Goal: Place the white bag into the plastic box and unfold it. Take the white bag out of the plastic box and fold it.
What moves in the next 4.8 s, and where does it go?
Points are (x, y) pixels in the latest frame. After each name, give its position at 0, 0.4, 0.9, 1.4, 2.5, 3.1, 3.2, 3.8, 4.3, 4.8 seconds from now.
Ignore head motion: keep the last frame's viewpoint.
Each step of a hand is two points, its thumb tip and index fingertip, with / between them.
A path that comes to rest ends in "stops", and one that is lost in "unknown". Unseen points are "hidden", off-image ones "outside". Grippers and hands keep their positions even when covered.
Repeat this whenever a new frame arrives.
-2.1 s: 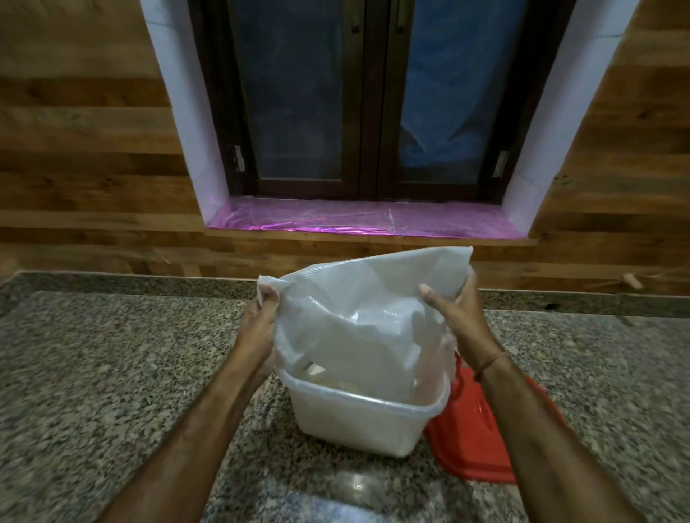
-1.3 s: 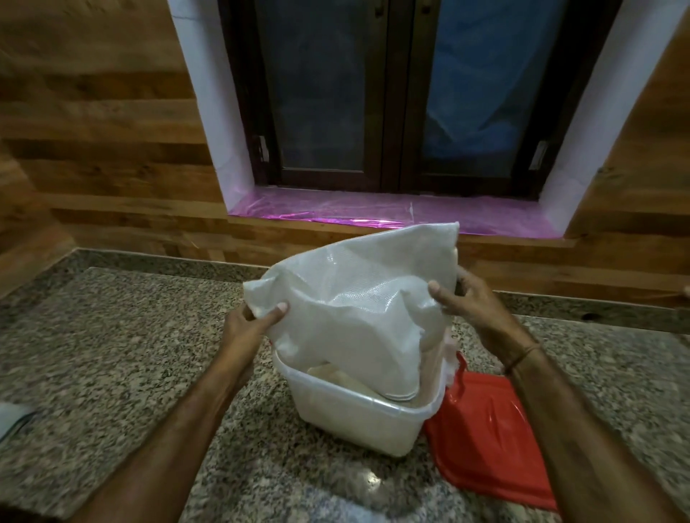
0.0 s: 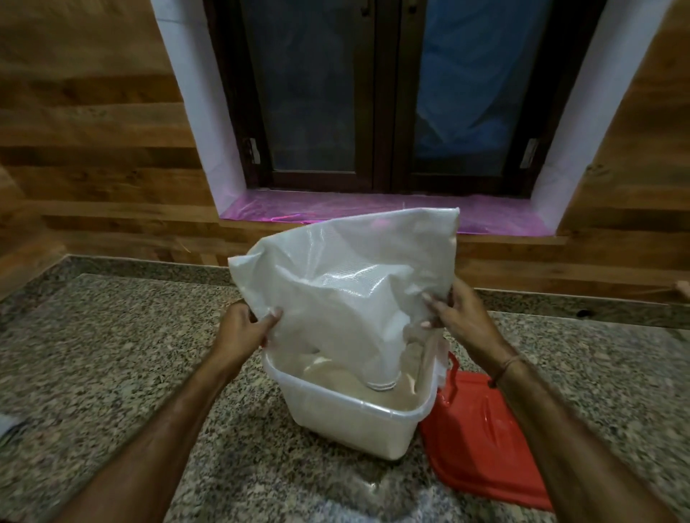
white plastic bag: (350, 291) (358, 275) (358, 261) (277, 264) (198, 374) (185, 371) stops
red plastic lid: (487, 434) (487, 434) (487, 434) (487, 434) (487, 434) (487, 434) (487, 434) (497, 432) (495, 426) (565, 363)
left hand: (280, 308)/(278, 315) (275, 289)/(271, 285) (266, 264)/(269, 266) (188, 271)/(194, 276) (118, 399)/(91, 387) (230, 301)/(211, 272) (273, 299)/(253, 263) (474, 376)/(448, 320) (473, 360)/(439, 312) (474, 318)/(437, 300)
right hand: (421, 299)/(422, 277) (425, 290)/(432, 280) (423, 267)/(427, 263) (308, 242)/(307, 251) (232, 387)/(256, 369) (257, 293)/(277, 267) (325, 290)/(343, 264) (521, 438)/(566, 431) (542, 421)/(570, 435) (647, 379)/(648, 370)

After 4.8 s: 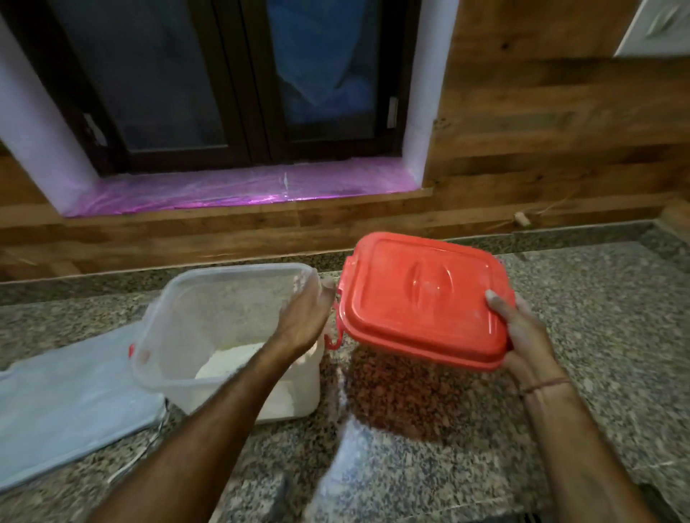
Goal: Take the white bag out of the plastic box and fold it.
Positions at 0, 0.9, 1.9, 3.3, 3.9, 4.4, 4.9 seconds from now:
white plastic bag: (67, 401) (67, 401) (67, 401) (67, 401) (67, 401) (118, 403) (166, 437)
translucent plastic box: (232, 340) (232, 340) (232, 340) (283, 298) (298, 288) stops
red plastic lid: (427, 297) (232, 316) (233, 320) (273, 236) (278, 233) stops
left hand: (335, 273)/(313, 263) (170, 304)/(153, 288) (161, 311)/(143, 297) (222, 219)/(214, 231) (42, 419)/outside outside (22, 453)/(5, 468)
right hand: (481, 294)/(487, 287) (289, 297)/(309, 291) (295, 294)/(318, 293) (313, 214)/(323, 232) (150, 406)/(181, 391) (152, 405)/(169, 404) (190, 442)/(197, 442)

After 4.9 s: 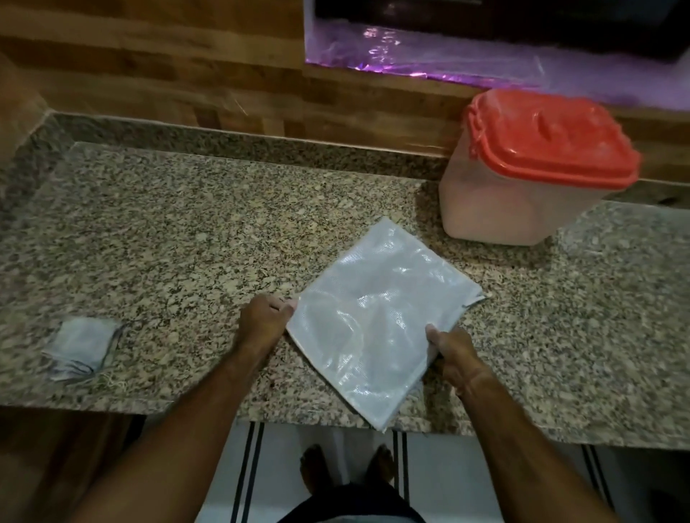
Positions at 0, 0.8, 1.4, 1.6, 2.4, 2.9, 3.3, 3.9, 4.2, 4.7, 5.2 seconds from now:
white plastic bag: (377, 317) (389, 324) (391, 296) (380, 230) (365, 324) (372, 320) (367, 325) (360, 254) (357, 254) (351, 323) (276, 438)
left hand: (294, 303)/(285, 313) (337, 296)/(324, 302) (326, 278)/(327, 286) (308, 221)/(310, 235) (329, 353)/(288, 322) (367, 340)/(325, 297) (348, 309)/(329, 315) (326, 248)/(321, 264) (319, 251)/(321, 273) (320, 336)/(315, 341) (226, 485)/(196, 480)
right hand: (425, 329)/(427, 330) (447, 307)/(439, 311) (462, 261)/(458, 266) (466, 197)/(450, 211) (422, 316)/(438, 330) (412, 308)/(423, 314) (408, 317)/(401, 317) (407, 249)/(397, 255) (402, 255)/(391, 273) (395, 330)/(390, 328) (319, 435)/(333, 414)

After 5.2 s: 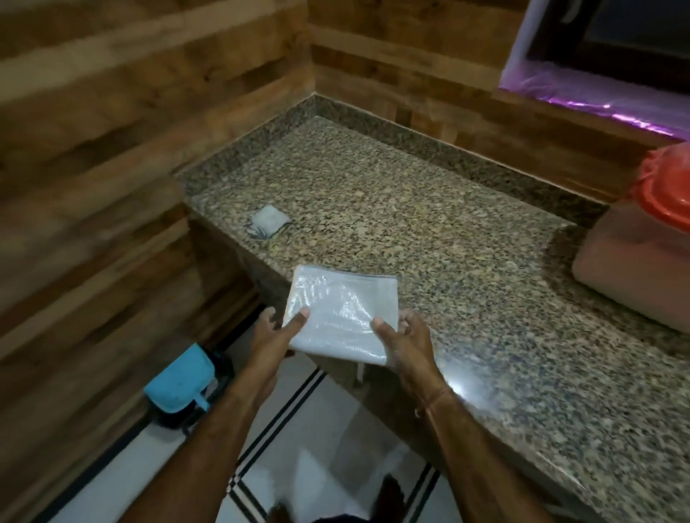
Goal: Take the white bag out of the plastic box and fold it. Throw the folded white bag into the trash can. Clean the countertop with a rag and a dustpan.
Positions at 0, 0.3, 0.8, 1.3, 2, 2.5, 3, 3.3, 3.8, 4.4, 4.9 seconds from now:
white plastic bag: (342, 314) (229, 356) (96, 402) (111, 416) (137, 408) (172, 386) (162, 355) hidden hidden hidden hidden
blue dustpan: (181, 381) (181, 381) (181, 381) (181, 381) (210, 371) (222, 374) (213, 359) (227, 341) (267, 318) (277, 316) (299, 347)
small folded grey rag: (267, 222) (267, 222) (267, 222) (267, 222) (267, 222) (267, 222) (267, 222) (267, 222) (267, 222) (276, 225) (343, 282)
left hand: (306, 307)/(288, 307) (189, 355)/(195, 359) (60, 416)/(65, 421) (91, 426)/(92, 436) (121, 421)/(126, 428) (162, 397)/(161, 396) (160, 367)/(152, 367) (179, 332)/(171, 324) (241, 250)/(230, 240) (271, 237)/(275, 219) (329, 287)/(340, 275)
right hand: (370, 322)/(386, 323) (257, 334)/(260, 334) (153, 363)/(155, 363) (174, 396)/(185, 394) (213, 406)/(218, 410) (234, 391)/(239, 402) (222, 380)/(225, 390) (230, 370)/(230, 383) (275, 337)/(273, 356) (281, 340)/(277, 354) (291, 380)/(283, 392)

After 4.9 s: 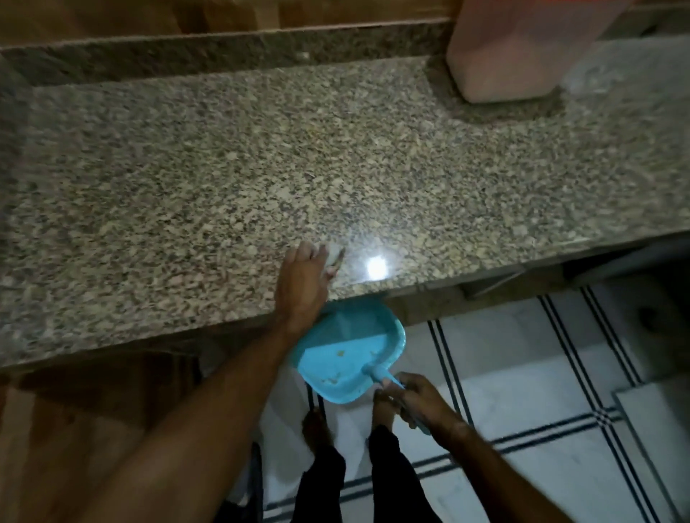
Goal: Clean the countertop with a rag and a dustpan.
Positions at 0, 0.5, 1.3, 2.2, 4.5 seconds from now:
blue dustpan: (349, 350) (430, 331) (474, 323) (500, 298) (561, 282)
small folded grey rag: (329, 257) (355, 245) (462, 240) (357, 194) hidden
left hand: (323, 274)/(318, 254) (358, 264)/(348, 243) (471, 246)/(456, 240) (366, 198)/(345, 202) unknown
right hand: (382, 381)/(388, 398) (458, 372)/(460, 390) (504, 356)/(501, 373) (521, 331)/(517, 342) (579, 316)/(576, 327)

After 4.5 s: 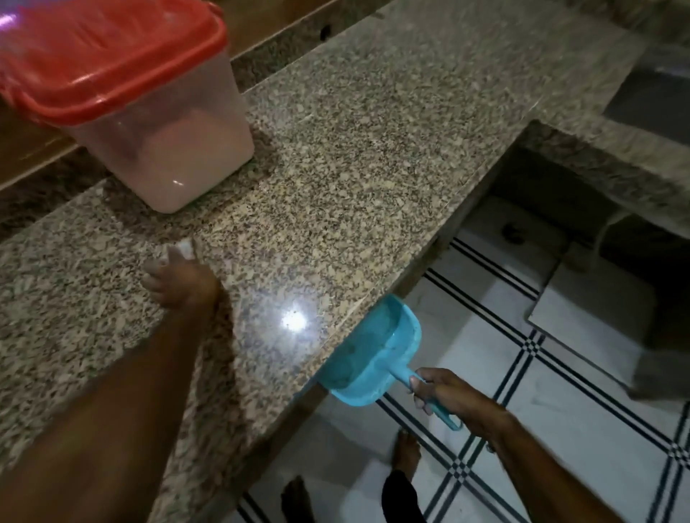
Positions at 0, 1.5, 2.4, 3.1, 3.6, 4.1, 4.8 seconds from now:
blue dustpan: (372, 353) (424, 299) (436, 300) (420, 347) (398, 378) (384, 376) (385, 375)
small folded grey rag: hidden (402, 182) (447, 183) (307, 278) (324, 296) (220, 397) (338, 311)
right hand: (408, 378)/(411, 394) (454, 321)/(456, 339) (471, 334)/(468, 350) (469, 382)/(467, 401) (450, 404)/(451, 424) (435, 402)/(438, 423) (428, 390)/(434, 409)

